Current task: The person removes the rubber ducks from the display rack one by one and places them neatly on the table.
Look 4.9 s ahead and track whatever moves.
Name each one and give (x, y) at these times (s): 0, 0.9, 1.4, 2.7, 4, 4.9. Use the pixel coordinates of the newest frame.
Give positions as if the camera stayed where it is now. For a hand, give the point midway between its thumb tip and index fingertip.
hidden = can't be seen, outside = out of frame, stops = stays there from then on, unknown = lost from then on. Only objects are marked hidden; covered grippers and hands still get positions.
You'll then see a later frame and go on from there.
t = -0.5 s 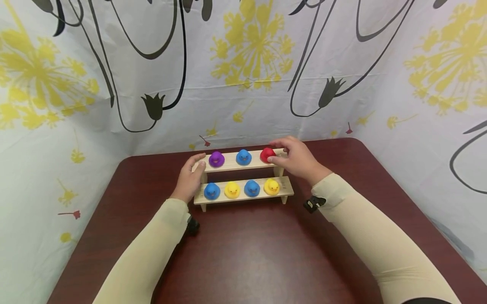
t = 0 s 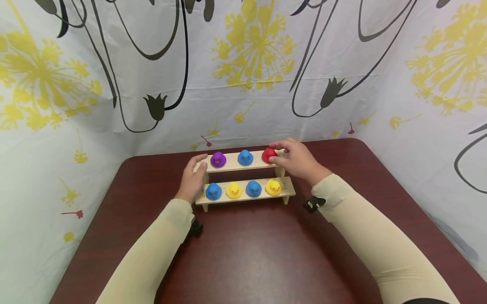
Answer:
red rubber duck: (269, 155) (271, 155) (274, 161) (286, 190) (283, 213) (281, 215)
right hand: (274, 153) (276, 156) (279, 163) (291, 195) (287, 215) (286, 218)

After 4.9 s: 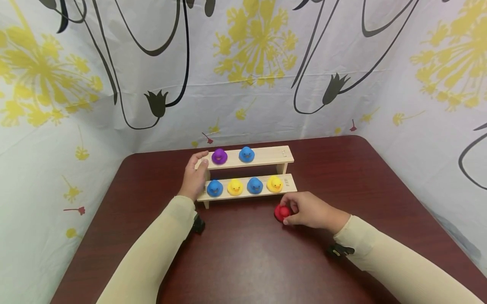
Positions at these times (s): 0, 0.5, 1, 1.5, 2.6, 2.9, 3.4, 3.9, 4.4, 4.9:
blue rubber duck: (247, 155) (247, 155) (247, 155) (247, 155) (246, 155) (246, 154) (248, 154) (253, 157) (256, 165) (262, 172)
right hand: (287, 215) (286, 198) (276, 173) (260, 159) (249, 154) (249, 154) (251, 154) (255, 158) (260, 166) (266, 174)

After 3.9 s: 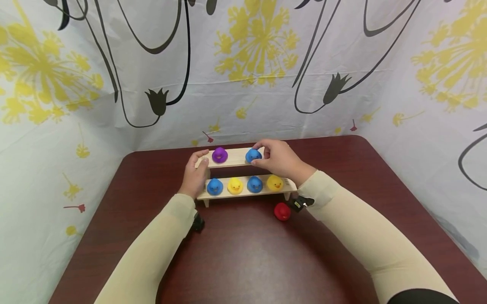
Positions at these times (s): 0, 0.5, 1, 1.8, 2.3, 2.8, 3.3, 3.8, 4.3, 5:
blue rubber duck: (253, 156) (257, 164) (262, 171) (267, 188) (266, 200) (265, 206) (264, 210) stops
right hand: (256, 157) (261, 165) (266, 173) (271, 191) (270, 203) (268, 208) (268, 213) (266, 213) (267, 214) (268, 209)

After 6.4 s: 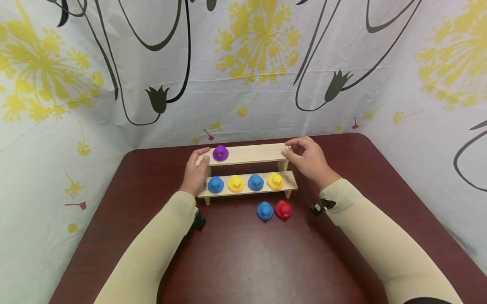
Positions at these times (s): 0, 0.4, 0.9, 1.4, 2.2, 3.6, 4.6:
left hand: (213, 152) (213, 152) (213, 152) (213, 152) (213, 152) (212, 147) (225, 151)

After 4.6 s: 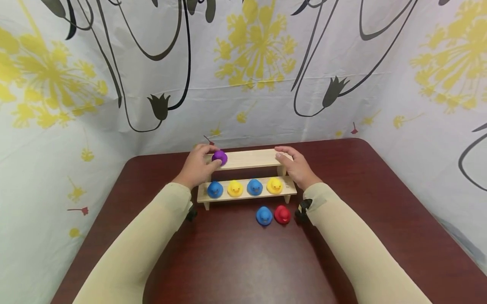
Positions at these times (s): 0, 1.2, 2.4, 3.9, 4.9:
purple rubber duck: (219, 158) (235, 194) (245, 215) stops
left hand: (225, 155) (241, 194) (253, 215) (251, 214) (224, 188)

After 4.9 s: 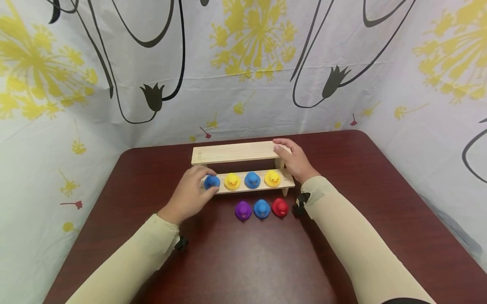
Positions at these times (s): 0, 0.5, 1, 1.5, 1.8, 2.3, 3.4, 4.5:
blue rubber duck: (212, 182) (212, 182) (212, 183) (215, 187) (216, 191) (220, 197) (225, 207) (225, 212)
left hand: (221, 182) (218, 182) (217, 182) (220, 186) (222, 191) (226, 198) (231, 207) (231, 213)

